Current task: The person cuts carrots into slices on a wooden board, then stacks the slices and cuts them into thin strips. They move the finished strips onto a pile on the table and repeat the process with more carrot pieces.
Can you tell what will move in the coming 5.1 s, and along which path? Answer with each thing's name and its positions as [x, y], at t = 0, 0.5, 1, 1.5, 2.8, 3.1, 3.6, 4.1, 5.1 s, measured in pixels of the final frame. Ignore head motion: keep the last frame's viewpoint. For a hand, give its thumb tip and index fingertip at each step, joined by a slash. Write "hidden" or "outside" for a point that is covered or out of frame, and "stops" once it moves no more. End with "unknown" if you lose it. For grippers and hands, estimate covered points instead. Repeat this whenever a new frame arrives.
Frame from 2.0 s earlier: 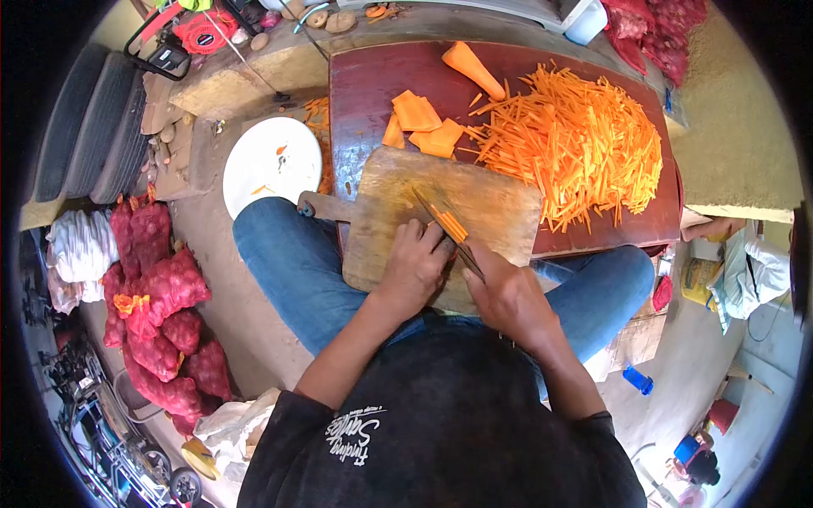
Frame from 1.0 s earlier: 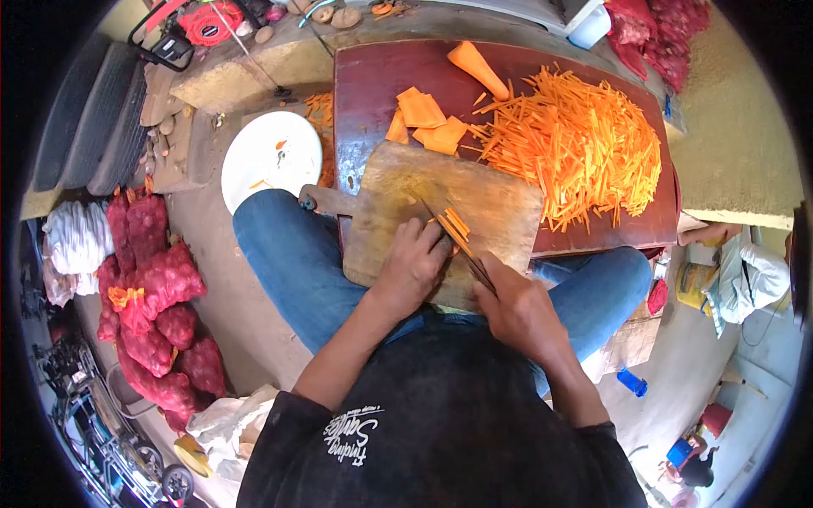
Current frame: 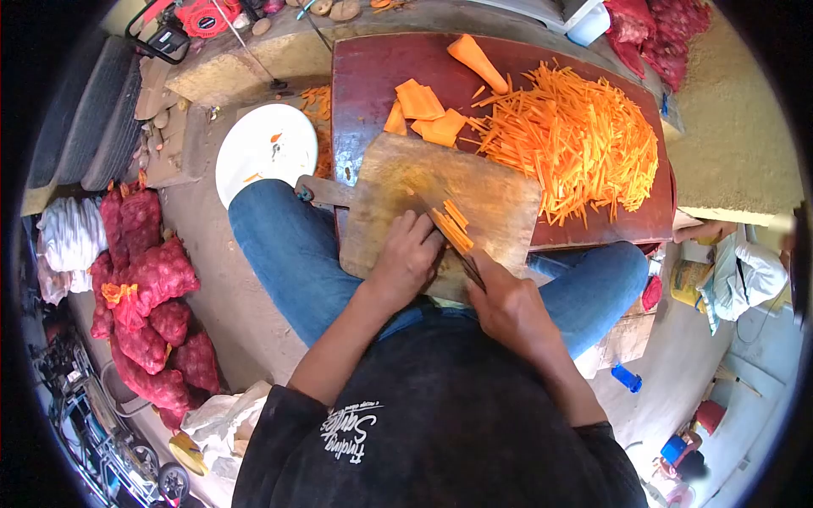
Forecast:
kitchen knife: [452, 244] [444, 230] [448, 233] [451, 244] [451, 243] [457, 243] [449, 242] [445, 237] [506, 166]
bunch of short carrot strips: [451, 227] [448, 221] [450, 223] [451, 227] [454, 225] [453, 225] [450, 225] [449, 222] [517, 159]
left hand: [439, 248]/[444, 234] [436, 249]/[440, 237] [430, 247]/[436, 235] [433, 253]/[439, 241] [437, 251]/[439, 242] [433, 249]/[435, 239] [433, 244]/[434, 238] [431, 245]/[432, 238] [413, 217]/[411, 212]
right hand: [470, 288]/[475, 260] [463, 275]/[467, 248] [465, 278]/[471, 248] [466, 290]/[469, 261] [465, 285]/[467, 257] [471, 284]/[471, 257] [463, 284]/[465, 257] [457, 279]/[461, 252] [526, 207]/[526, 191]

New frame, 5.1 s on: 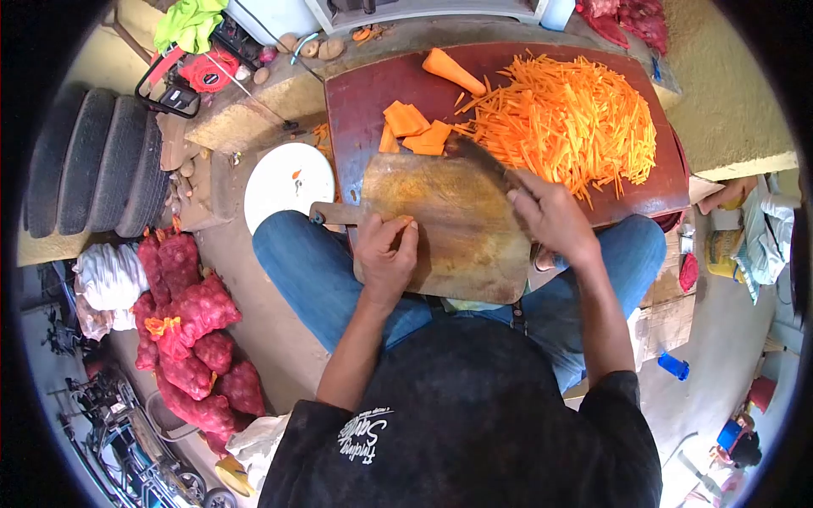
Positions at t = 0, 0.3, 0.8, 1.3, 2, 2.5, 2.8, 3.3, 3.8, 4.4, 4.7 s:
kitchen knife: [486, 161] [532, 121] [565, 145] [545, 156] [503, 184] [497, 188] [498, 191] [500, 195] [496, 193] [475, 224] [478, 244]
bunch of short carrot strips: [495, 152] [537, 116] [565, 125] hidden hidden hidden hidden hidden hidden hidden hidden
stack of carrot slices: [406, 119] [406, 119] [406, 119] [406, 119] [406, 119] [408, 121] [411, 123] [409, 122] [438, 206] [453, 227] [454, 237]
left hand: [410, 223]/[408, 219] [430, 227]/[428, 221] [543, 120]/[543, 86] [540, 125]/[533, 90] [430, 115]/[417, 90] [412, 135]/[399, 109] [415, 137]/[404, 112] [408, 131]/[404, 110] [429, 202]/[431, 192] [459, 242]/[453, 223] [464, 248]/[459, 232]
right hand: [513, 195]/[512, 181] [546, 162]/[549, 138] [564, 175]/[566, 148] [555, 190]/[552, 165] [530, 218]/[533, 197] [521, 223]/[522, 198] [523, 224]/[525, 203] [525, 224]/[524, 203] [521, 222]/[523, 206] [503, 271]/[501, 234] [503, 297]/[503, 258]

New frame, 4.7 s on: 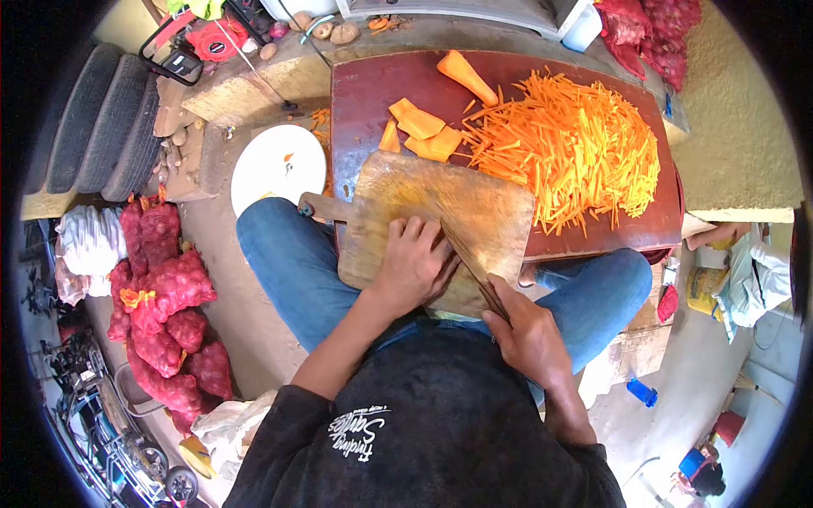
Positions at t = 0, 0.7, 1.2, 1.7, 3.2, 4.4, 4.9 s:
kitchen knife: [470, 260] [455, 242] [446, 235] [453, 246] [440, 237] [437, 239] [433, 236]
left hand: [455, 261]/[451, 245] [452, 262]/[452, 251] [448, 261]/[450, 249] [444, 262]/[450, 247] [442, 267]/[448, 254] stops
right hand: [488, 317]/[494, 278] [476, 288]/[475, 255] [468, 280]/[469, 248] [472, 289]/[475, 256] [458, 284]/[464, 251] [460, 290]/[460, 257] [455, 287]/[454, 253]

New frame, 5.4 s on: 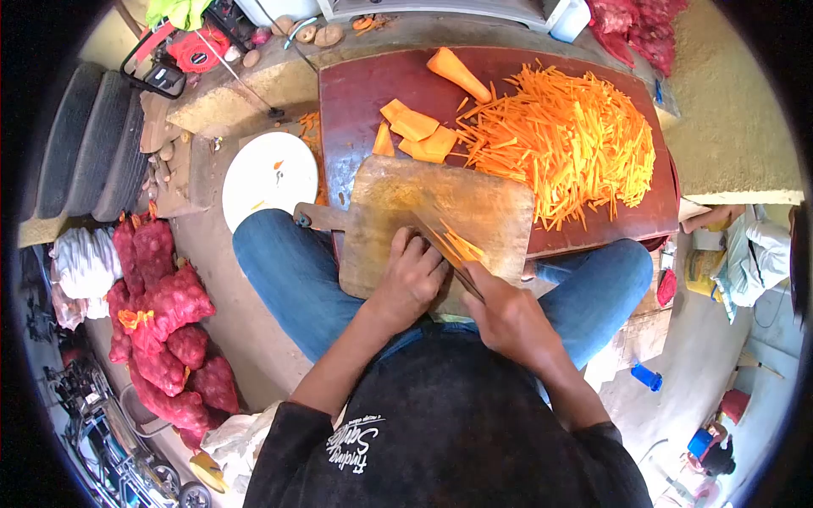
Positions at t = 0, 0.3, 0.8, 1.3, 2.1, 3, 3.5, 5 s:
kitchen knife: [447, 254] [435, 242] [436, 246] [446, 257] [440, 255] [432, 245] [435, 248] [445, 260]

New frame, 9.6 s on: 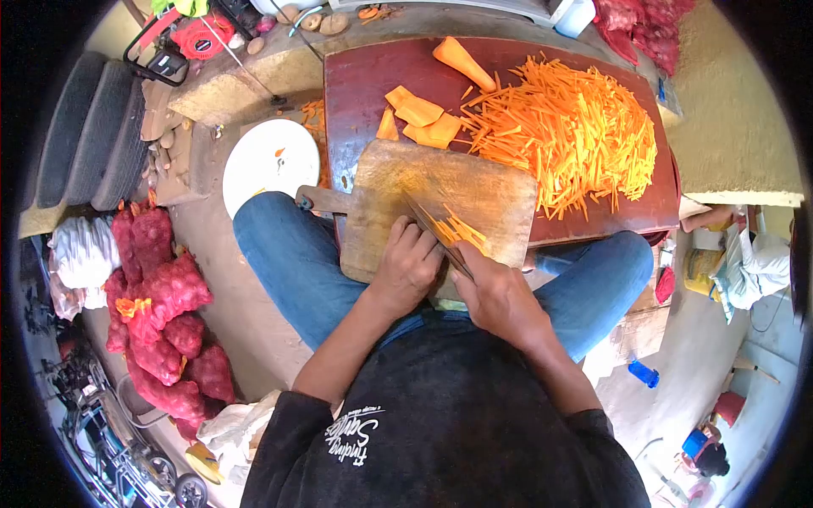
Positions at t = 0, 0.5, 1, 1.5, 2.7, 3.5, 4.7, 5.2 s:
kitchen knife: [438, 235] [446, 247] [457, 257] [449, 249] [461, 232] [483, 216] [533, 142] [559, 139]
stack of carrot slices: [461, 231] [460, 235] [459, 235] [458, 233] [454, 234] [489, 196] [530, 153] hidden
left hand: [438, 259]/[443, 244] [437, 255]/[440, 246] [437, 254]/[439, 245] [438, 253]/[439, 243] [422, 235]/[422, 225] [422, 229]/[420, 225] [427, 124]/[421, 101] [450, 131]/[440, 98]
right hand: [459, 281]/[460, 251] [465, 287]/[466, 257] [467, 293]/[468, 264] [463, 284]/[465, 256] [483, 278]/[480, 254] [505, 247]/[502, 225] [546, 182]/[545, 163] [566, 175]/[566, 163]

